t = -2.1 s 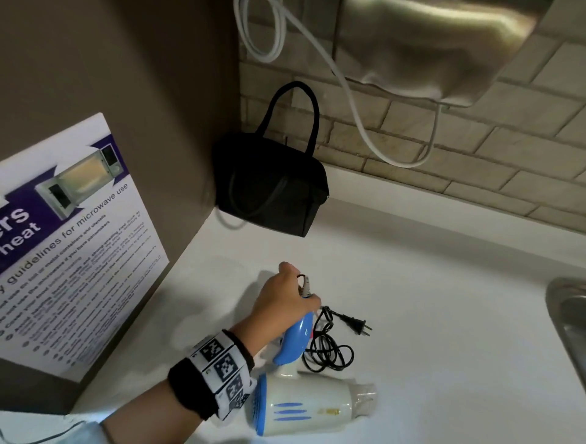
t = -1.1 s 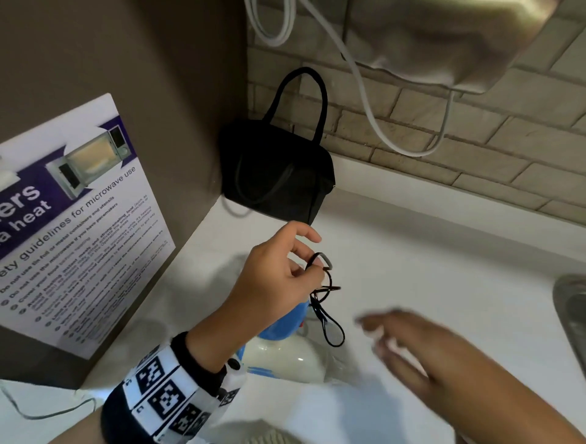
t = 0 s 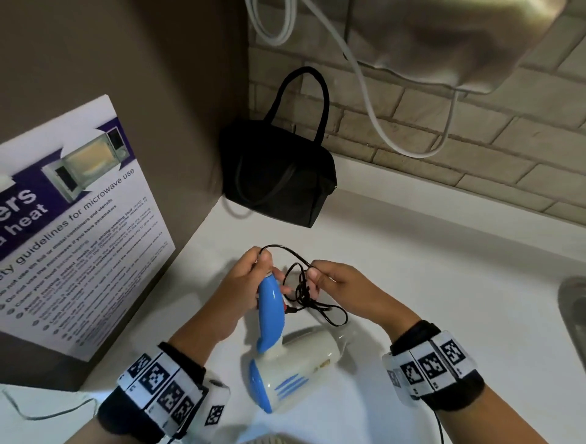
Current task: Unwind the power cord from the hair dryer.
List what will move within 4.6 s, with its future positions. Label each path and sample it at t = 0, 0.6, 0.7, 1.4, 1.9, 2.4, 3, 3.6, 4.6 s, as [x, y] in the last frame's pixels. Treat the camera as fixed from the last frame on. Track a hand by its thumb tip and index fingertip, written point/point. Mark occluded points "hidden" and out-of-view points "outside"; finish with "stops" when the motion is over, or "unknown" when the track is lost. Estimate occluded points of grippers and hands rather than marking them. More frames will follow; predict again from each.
white and blue hair dryer: [286, 362] [283, 369] [279, 368] [282, 372] [287, 380] [285, 380] [279, 371] stops
black power cord: [306, 291] [316, 282] [314, 282] [314, 293] [333, 292] [330, 290] [317, 286] [308, 281] [293, 280]
left hand: [268, 252]/[273, 268] [254, 265]/[263, 279] [250, 265]/[259, 278] [235, 287]/[243, 288] [247, 275]/[257, 293] [236, 286]/[236, 300] [261, 279]/[261, 263] [258, 250]/[266, 270] [236, 242]/[245, 261]
right hand: [309, 270]/[313, 291] [309, 254]/[310, 271] [310, 258]/[309, 275] [307, 262]/[309, 275] [324, 270]/[325, 281] [338, 270]/[339, 272] [324, 263]/[319, 279] [290, 256]/[300, 280] [305, 261]/[302, 279]

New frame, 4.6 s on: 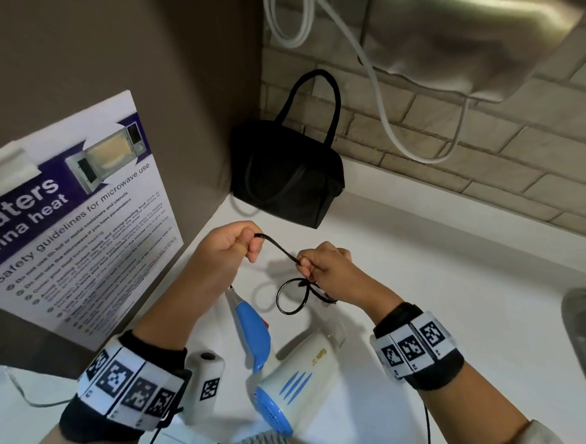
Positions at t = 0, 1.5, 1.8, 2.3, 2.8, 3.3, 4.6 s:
black power cord: [300, 279] [295, 248] [290, 225] [295, 226] [261, 208] [287, 227] [286, 245]
left hand: [247, 239]/[255, 258] [261, 224]/[280, 222] [255, 219]/[266, 221] [272, 220]/[285, 232] [228, 194]/[253, 205] [258, 233]/[271, 247] [263, 230]/[279, 242]
right hand: [312, 261]/[309, 279] [324, 222]/[272, 251] [308, 239]/[283, 244] [313, 256]/[295, 260] [328, 282]/[312, 296] [322, 239]/[306, 201] [274, 211]/[278, 232]

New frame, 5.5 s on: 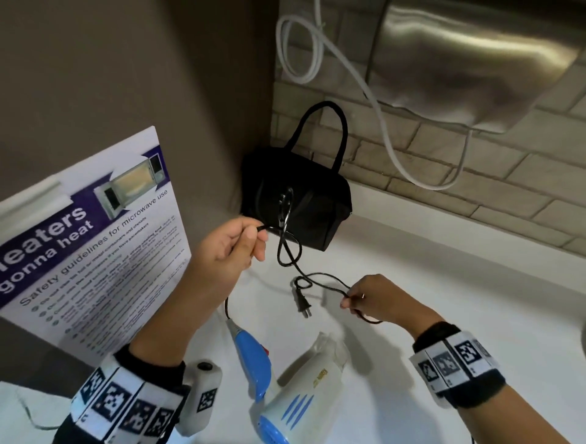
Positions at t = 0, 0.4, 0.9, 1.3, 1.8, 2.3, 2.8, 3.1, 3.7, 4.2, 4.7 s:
black power cord: [291, 256] [305, 275] [313, 288] [319, 292] [294, 260] [286, 259] [296, 279] [300, 300] [326, 298] [305, 304] [313, 289]
left hand: [257, 229]/[272, 240] [275, 250]/[295, 258] [286, 272]/[289, 285] [263, 256]/[275, 279] [244, 233]/[257, 258] [223, 232]/[240, 252] [175, 280]/[186, 295] [189, 324]/[196, 338] [301, 291]/[312, 291] [276, 263]/[290, 276] [268, 240]/[273, 270]
right hand: [346, 302]/[346, 311] [300, 258]/[277, 254] [298, 235]/[287, 276] [286, 266]/[302, 288] [310, 282]/[313, 299] [327, 293]/[316, 300] [344, 284]/[346, 300] [362, 298]/[351, 306] [318, 283]/[311, 299] [297, 253]/[286, 281] [300, 262]/[304, 284]

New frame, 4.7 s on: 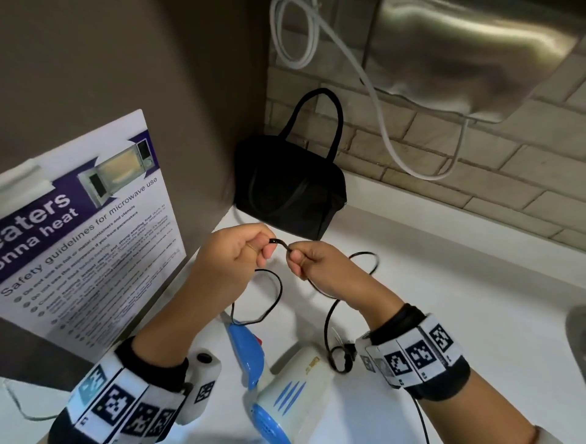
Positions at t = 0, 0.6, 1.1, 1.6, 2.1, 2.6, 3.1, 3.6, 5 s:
black power cord: [307, 279] [269, 272] [274, 269] [299, 298] [296, 267] [272, 262] [277, 247] [274, 260] [280, 249]
left hand: [261, 229]/[266, 260] [191, 244]/[199, 270] [192, 282]/[205, 293] [292, 276]/[309, 267] [266, 244]/[275, 265] [216, 205]/[224, 227] [232, 209]/[236, 235] [234, 193]/[248, 219] [263, 231]/[263, 216]
right hand: [294, 252]/[298, 274] [319, 270]/[315, 279] [340, 266]/[341, 283] [312, 257]/[307, 271] [319, 212]/[283, 229] [321, 233]/[319, 253] [316, 259]/[302, 263] [288, 233]/[293, 257] [370, 238]/[356, 252]

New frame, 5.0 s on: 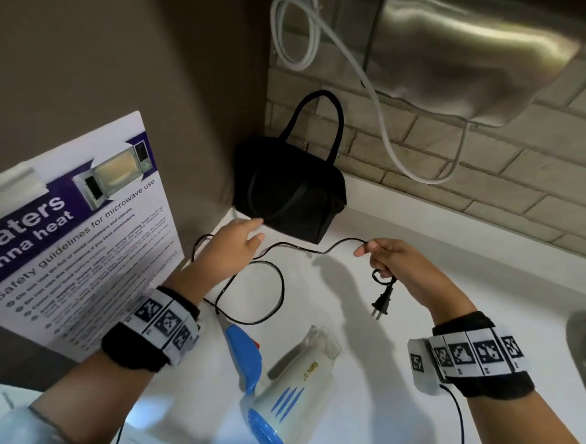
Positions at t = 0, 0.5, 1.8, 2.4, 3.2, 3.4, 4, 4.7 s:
black power cord: [279, 252] [288, 267] [280, 252] [292, 262] [289, 264] [295, 269] [298, 275] [297, 268]
left hand: [262, 234]/[262, 219] [305, 236]/[315, 246] [287, 257]/[294, 246] [287, 244]/[307, 239] [280, 237]/[284, 248] [290, 244]/[288, 249] [299, 252]/[299, 260] [294, 247]/[294, 251]
right hand: [370, 242]/[356, 256] [342, 223]/[322, 230] [344, 241]/[344, 248] [331, 257]/[335, 267] [334, 261]/[328, 252] [326, 276]/[303, 263] [313, 281]/[307, 261] [321, 289]/[314, 279]

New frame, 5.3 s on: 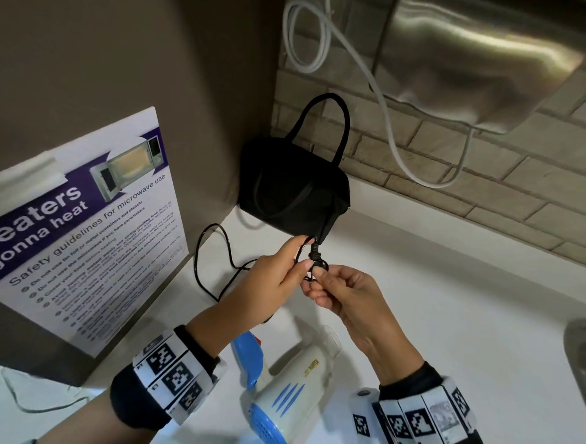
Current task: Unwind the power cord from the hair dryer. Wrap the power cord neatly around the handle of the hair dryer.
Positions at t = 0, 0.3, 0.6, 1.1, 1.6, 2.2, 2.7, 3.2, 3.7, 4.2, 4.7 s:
white and blue hair dryer: [285, 386] [285, 386] [285, 386] [285, 386] [285, 386] [285, 386] [285, 386] [285, 386] [285, 386] [287, 387] [233, 332]
black power cord: [307, 258] [275, 265] [265, 260] [276, 263] [295, 277] [278, 262] [282, 253] [280, 285] [272, 278] [267, 268] [279, 267]
left hand: [309, 261]/[315, 236] [321, 274]/[331, 259] [301, 270]/[319, 257] [272, 224]/[282, 236] [286, 229]/[300, 242] [239, 195]/[257, 209] [280, 255]/[288, 248] [273, 282]/[278, 269] [243, 299]/[219, 300] [238, 270]/[245, 285] [247, 236]/[256, 258]
right hand: [316, 269]/[309, 271] [324, 274]/[329, 289] [327, 262]/[332, 234] [361, 282]/[336, 267] [321, 251]/[319, 279] [364, 285]/[350, 296] [394, 283]/[386, 295] [363, 299]/[364, 312] [378, 298]/[374, 288] [324, 257]/[316, 246] [269, 238]/[257, 239]

